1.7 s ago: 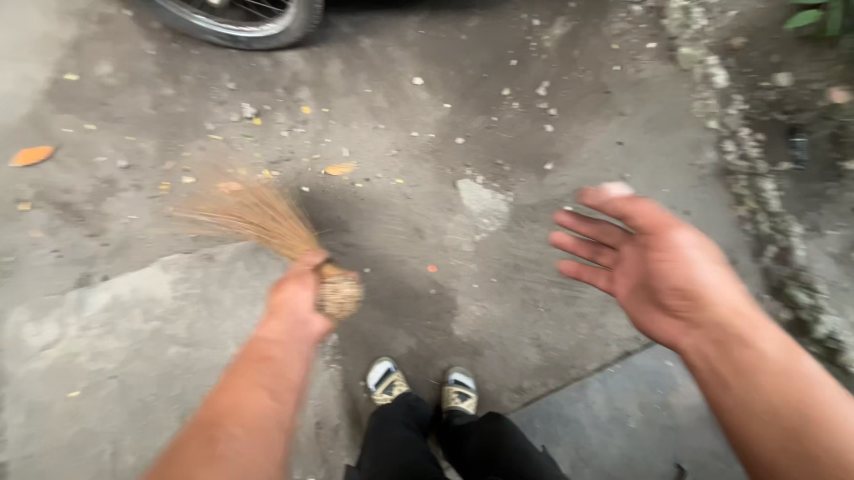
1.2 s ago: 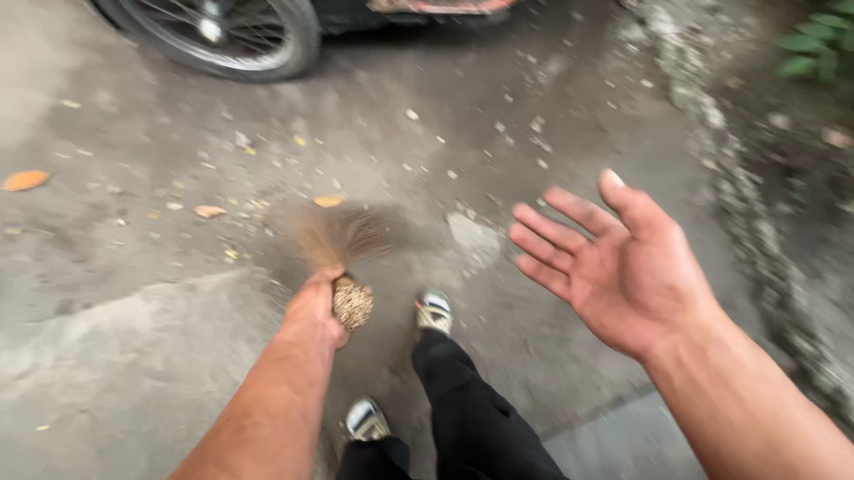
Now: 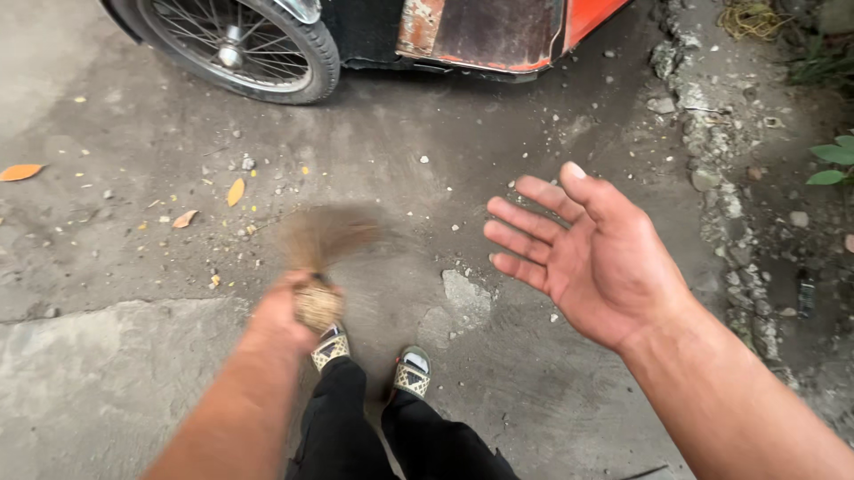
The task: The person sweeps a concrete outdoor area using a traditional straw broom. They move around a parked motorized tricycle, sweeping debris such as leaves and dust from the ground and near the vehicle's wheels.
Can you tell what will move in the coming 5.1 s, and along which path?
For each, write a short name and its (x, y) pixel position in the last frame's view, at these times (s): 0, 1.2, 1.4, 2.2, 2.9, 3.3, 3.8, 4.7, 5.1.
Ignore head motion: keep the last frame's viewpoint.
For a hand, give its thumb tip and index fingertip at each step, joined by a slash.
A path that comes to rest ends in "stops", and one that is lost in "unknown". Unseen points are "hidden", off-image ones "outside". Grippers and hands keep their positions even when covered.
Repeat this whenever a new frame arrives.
straw hand broom: (318, 267) (266, 149) (262, 126) (276, 81) (144, 69) (118, 79) (65, 64) (3, 7) outside
left hand: (309, 268)/(316, 270) (251, 141)/(262, 146) (268, 132)/(280, 134) (258, 95)/(269, 101) (130, 62)/(149, 65) (96, 85)/(114, 91) (61, 74)/(80, 78) (13, 10)/(35, 16) outside
right hand: (577, 169)/(526, 187) outside outside outside outside outside outside outside outside

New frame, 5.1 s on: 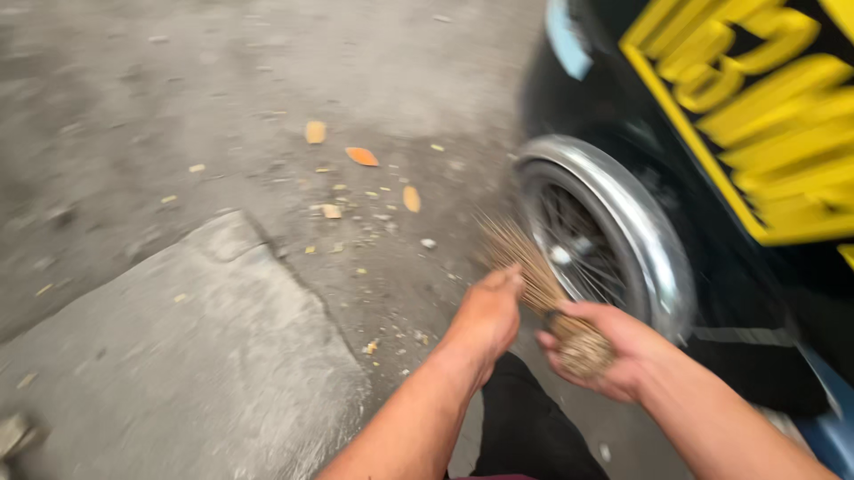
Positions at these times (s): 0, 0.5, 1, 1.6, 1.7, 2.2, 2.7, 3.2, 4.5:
straw hand broom: (543, 293) (504, 212) (470, 174) (488, 362) (484, 335) (527, 360) (517, 310) (509, 274) (454, 301)
left hand: (521, 269)/(525, 260) (440, 209)/(439, 202) (366, 250)/(357, 237) (365, 427)/(347, 394) (389, 474)/(368, 434) outside/(390, 460) (358, 406)/(345, 377) (357, 329)/(345, 312) (289, 294)/(287, 279)
right hand: (564, 308)/(551, 320) (542, 238)/(539, 248) (494, 191)/(489, 199) (496, 341)/(499, 342) (503, 346)/(506, 349) (533, 331)/(540, 342) (518, 280)/(532, 301) (524, 243)/(532, 254) (467, 291)/(480, 308)

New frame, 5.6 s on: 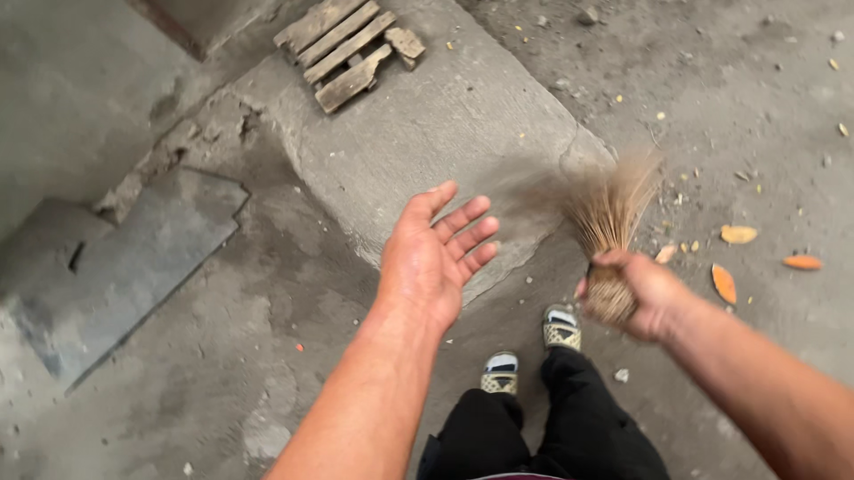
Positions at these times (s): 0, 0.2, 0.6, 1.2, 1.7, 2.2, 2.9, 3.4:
straw hand broom: (608, 240) (566, 233) (597, 164) (531, 205) (418, 187) (492, 102) (461, 13) outside
left hand: (441, 194)/(454, 188) (452, 167)/(463, 164) (496, 113)/(502, 116) (458, 80)/(468, 85) (314, 49)/(346, 50) (281, 53)/(317, 55) outside outside
right hand: (597, 255)/(592, 263) (554, 289)/(550, 296) (627, 162)/(617, 168) (530, 181)/(526, 195) (410, 178)/(407, 191) (472, 132)/(470, 137) (463, 21)/(457, 31) outside

